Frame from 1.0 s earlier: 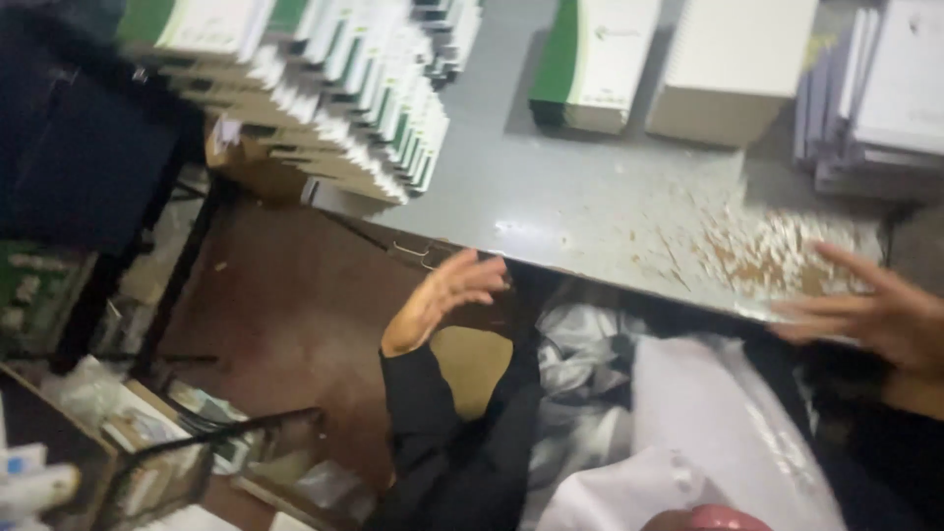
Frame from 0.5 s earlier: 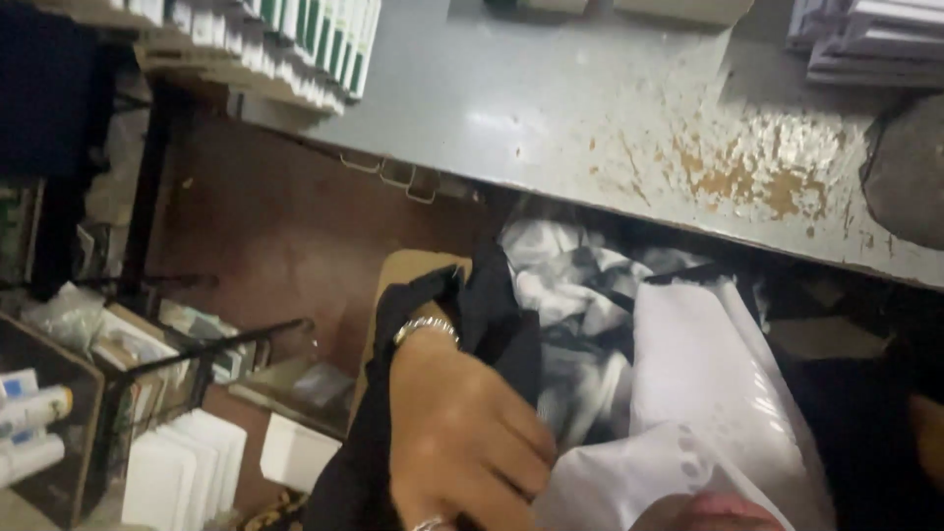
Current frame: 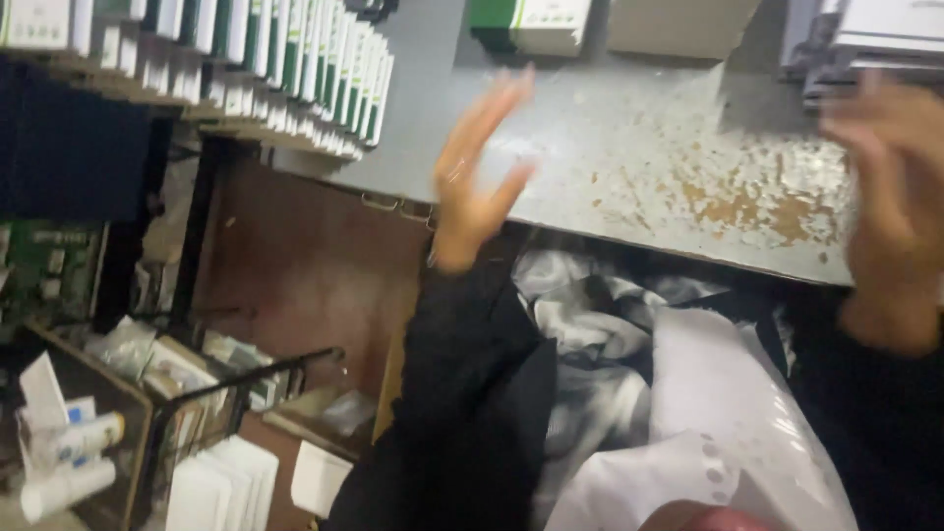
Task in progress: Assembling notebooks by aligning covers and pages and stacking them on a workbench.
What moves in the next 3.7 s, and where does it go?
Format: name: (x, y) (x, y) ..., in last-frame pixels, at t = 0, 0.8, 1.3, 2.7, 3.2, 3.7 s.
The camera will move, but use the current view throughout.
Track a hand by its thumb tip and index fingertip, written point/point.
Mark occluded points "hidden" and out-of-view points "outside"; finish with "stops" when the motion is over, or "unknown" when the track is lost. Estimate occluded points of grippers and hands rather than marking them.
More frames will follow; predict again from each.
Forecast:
green and white notebook cover: (534, 12) outside (516, 166) stops
plain white punched cover: hidden outside (697, 142) (702, 221) (696, 267) (696, 267)
block of printed pages: (895, 18) (895, 18) (895, 18) hidden (785, 134) (650, 232)
left hand: (523, 159)/(513, 108) (452, 61)/(452, 53) (482, 212)/(470, 201) (636, 237)/(639, 216) (656, 163)/(688, 144) (592, 232)/(600, 206)
right hand: (851, 149)/(834, 129) outside (757, 221)/(746, 229) unknown

